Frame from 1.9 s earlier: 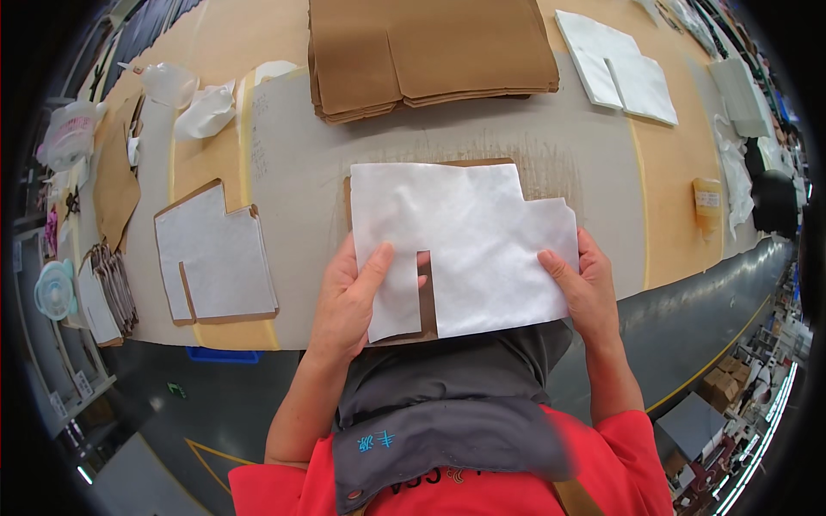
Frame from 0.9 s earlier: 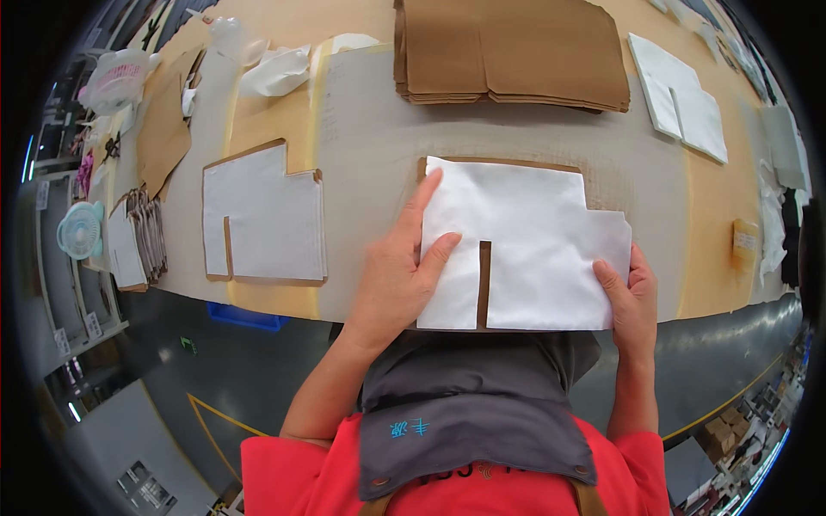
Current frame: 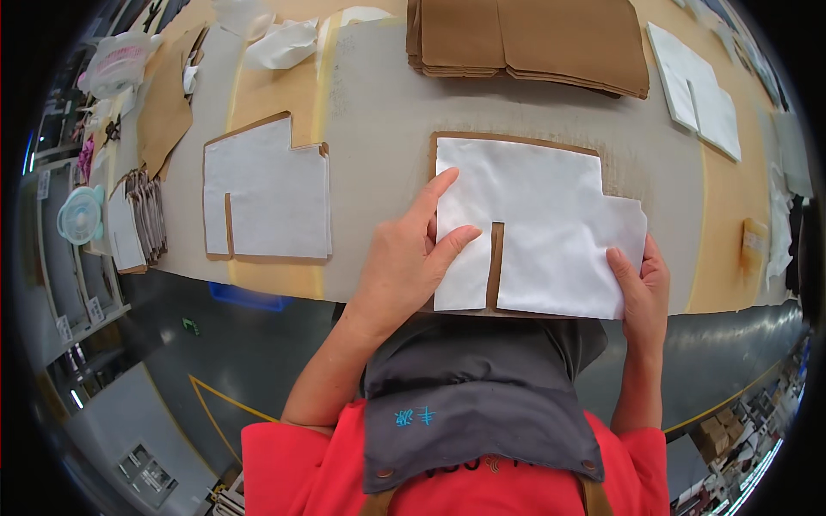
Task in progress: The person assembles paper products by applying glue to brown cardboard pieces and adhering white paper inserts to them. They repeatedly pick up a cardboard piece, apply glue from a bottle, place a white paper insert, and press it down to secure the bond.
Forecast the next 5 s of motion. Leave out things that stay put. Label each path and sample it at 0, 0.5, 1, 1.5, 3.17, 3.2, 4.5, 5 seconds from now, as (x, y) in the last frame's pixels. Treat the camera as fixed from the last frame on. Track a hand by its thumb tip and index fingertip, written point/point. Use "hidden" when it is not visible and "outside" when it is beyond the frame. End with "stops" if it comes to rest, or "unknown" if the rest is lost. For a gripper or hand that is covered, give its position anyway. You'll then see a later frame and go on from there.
left hand: (471, 234)/(450, 175) (455, 263)/(437, 186) (454, 266)/(440, 186) (516, 253)/(538, 203) (481, 265)/(521, 216) (460, 274)/(498, 227) (490, 256)/(476, 180) (423, 223)/(391, 163)
right hand: (613, 248)/(613, 224) (609, 247)/(615, 223) (602, 254)/(615, 226) (616, 277)/(643, 242) (534, 352)/(551, 279) (519, 352)/(533, 275) (568, 270)/(628, 206) (488, 156)/(497, 150)

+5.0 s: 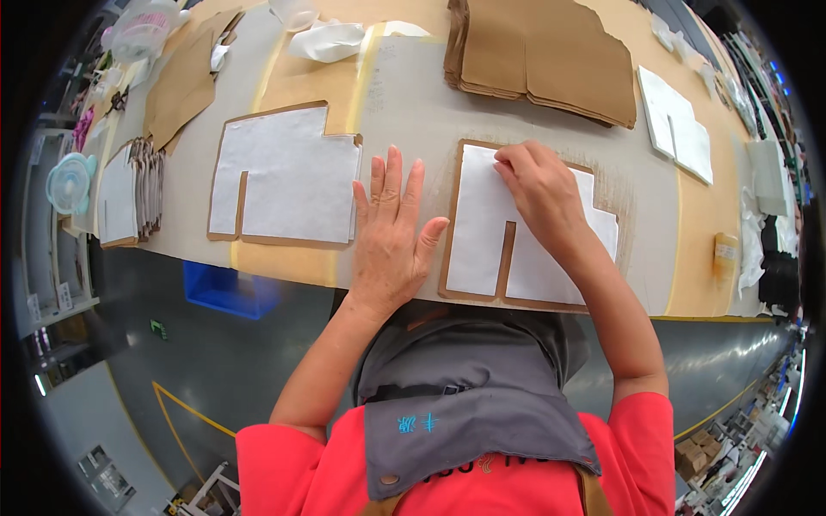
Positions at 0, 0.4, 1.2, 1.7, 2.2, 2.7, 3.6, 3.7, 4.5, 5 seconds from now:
glossy white backing sheet: (527, 235) (523, 230) (521, 218) (529, 244) (636, 375) (684, 239) (666, 214) stops
left hand: (443, 219)/(416, 163) (449, 224)/(428, 174) (497, 199)/(484, 191) (492, 178)/(486, 173) (475, 186)/(476, 165) (554, 283)/(583, 241) (562, 347)/(596, 307) (571, 338)/(602, 293) (551, 336)/(580, 279) (480, 243)/(472, 189)
right hand: (501, 167)/(509, 162) (506, 167)/(508, 165) (527, 196)/(531, 155) (565, 253)/(567, 250) (700, 399)/(711, 390) (744, 230)/(741, 215) (708, 179)/(705, 168) (712, 184)/(712, 165) (561, 169)/(585, 171) (606, 240)/(606, 223)

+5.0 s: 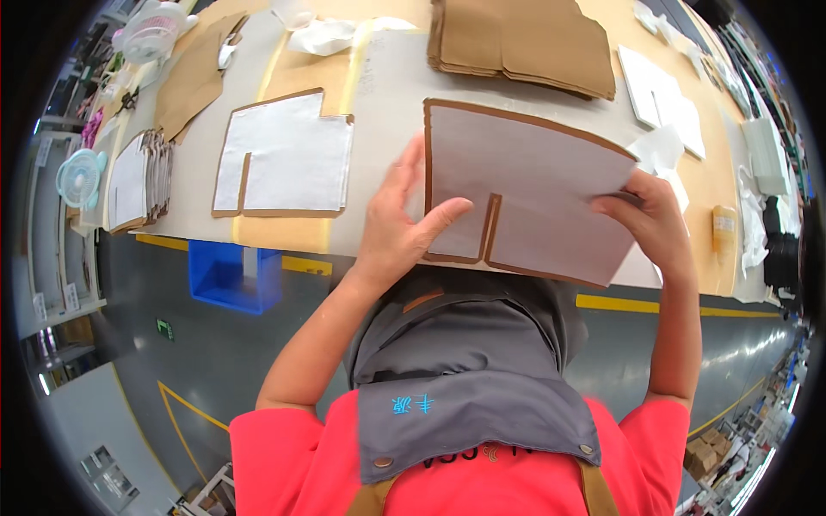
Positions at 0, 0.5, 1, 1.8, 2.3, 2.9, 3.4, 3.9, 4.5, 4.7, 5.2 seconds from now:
white paper insert: (523, 193) (316, 165) (288, 154) stops
brown notched cardboard piece: (523, 193) (317, 169) (287, 157) stops
brown notched cardboard piece: (523, 36) (523, 36) (523, 36) (523, 36) (520, 24) (528, 11) (582, 22) (528, 205) stops
amber glue bottle with nozzle: (723, 227) (723, 227) (723, 227) (723, 227) (723, 227) (723, 227) (723, 227) (723, 227) (723, 227) (723, 227) (759, 252)
left hand: (467, 202)/(458, 153) (242, 163)/(247, 151) (232, 161)/(219, 147) (295, 137)/(291, 119) (316, 127)/(316, 108) outside/(473, 4) (559, 2)/outside (465, 160)/(450, 111) (497, 194)/(515, 145) (517, 243)/(536, 193) (516, 234)/(529, 179)
right hand: (595, 202)/(596, 188) (372, 136)/(389, 115) (422, 100)/(438, 91) (449, 63)/(471, 57) (462, 58)/(473, 64) (506, 49)/(513, 53) (633, 66)/(668, 56) (600, 194)/(597, 191) (660, 197)/(686, 179) (723, 221)/(747, 217) (766, 248)/(759, 239)

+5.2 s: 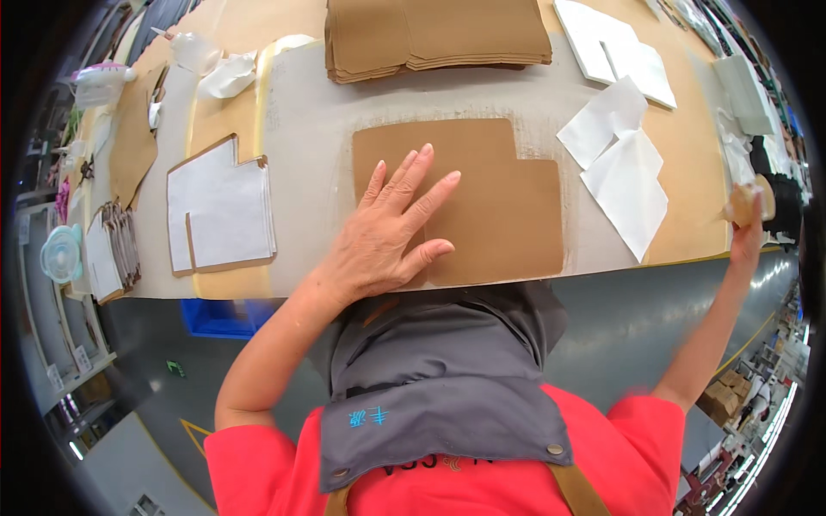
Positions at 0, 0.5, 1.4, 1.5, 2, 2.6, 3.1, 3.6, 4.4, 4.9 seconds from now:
amber glue bottle with nozzle: (750, 203) (613, 172) (397, 146) (397, 147) (434, 155) (523, 154) (581, 140) (600, 177) (640, 211) (646, 266)
left hand: (448, 243)/(453, 179) (380, 225)/(374, 195) (392, 234)/(382, 202) unknown
right hand: (757, 195)/(748, 184) (664, 210)/(638, 157) (437, 226)/(493, 117) (434, 227)/(490, 118) (459, 240)/(516, 142) (539, 230)/(613, 147) (601, 195)/(648, 148) (612, 229)/(657, 176) (643, 252)/(683, 210) unknown

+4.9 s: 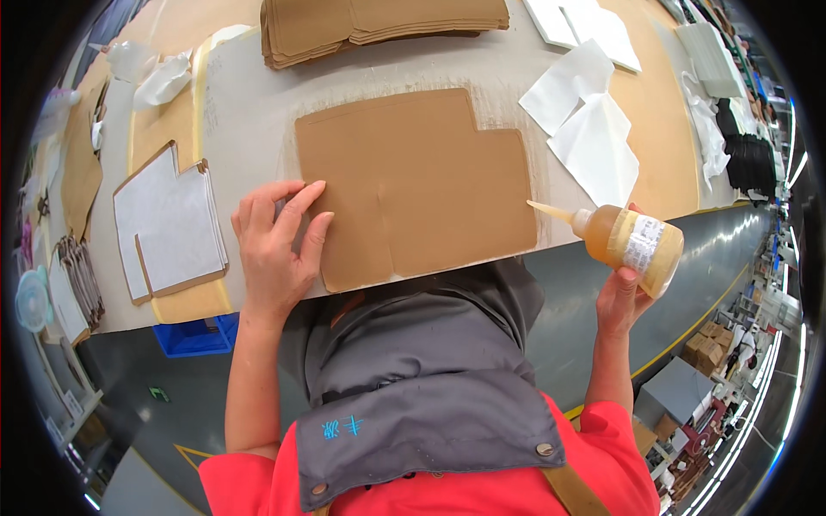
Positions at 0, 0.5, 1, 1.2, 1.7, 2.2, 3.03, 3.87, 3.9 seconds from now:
amber glue bottle with nozzle: (632, 237) (630, 275) (606, 272) (590, 273) (546, 275) (563, 209) (531, 194) (547, 273) (546, 275)
left hand: (321, 216)/(316, 187) (324, 215)/(316, 185) (324, 214)/(319, 183) (324, 215)/(316, 185) (331, 212)/(323, 182) (310, 236)/(326, 212) (314, 240)/(327, 216) (306, 237)/(328, 210) (305, 236)/(329, 208)

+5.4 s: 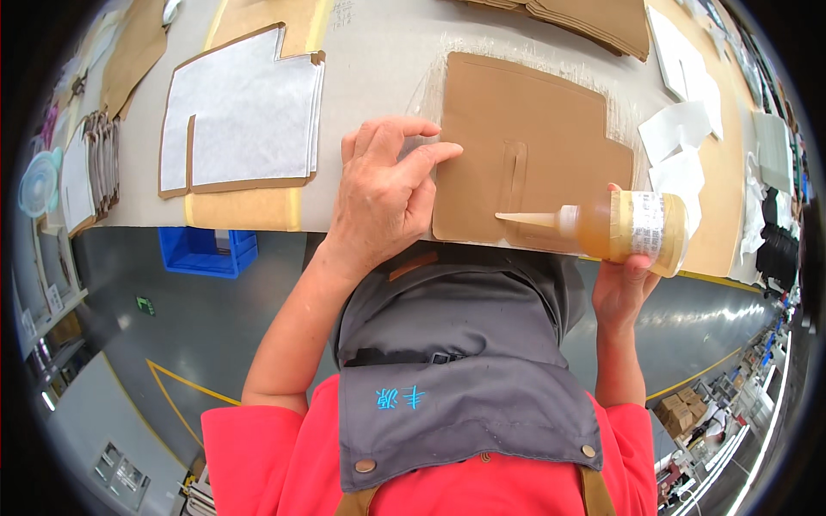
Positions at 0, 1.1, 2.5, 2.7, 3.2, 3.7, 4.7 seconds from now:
amber glue bottle with nozzle: (629, 227) (595, 14) (564, 206) (574, 236) (764, 234) (764, 227) (764, 227)
left hand: (412, 173)/(452, 151) (385, 160)/(429, 136) (395, 163)/(434, 137) (396, 160)/(434, 136) (436, 187)/(502, 163) (702, 456)/(761, 391) (675, 249)/(672, 246)
right hand: (643, 262)/(650, 192) (673, 137)/(634, 93) (607, 241)/(605, 165) (590, 292)/(601, 176) (775, 240)/(759, 222) (730, 152)/(727, 150) (665, 263)/(733, 259)

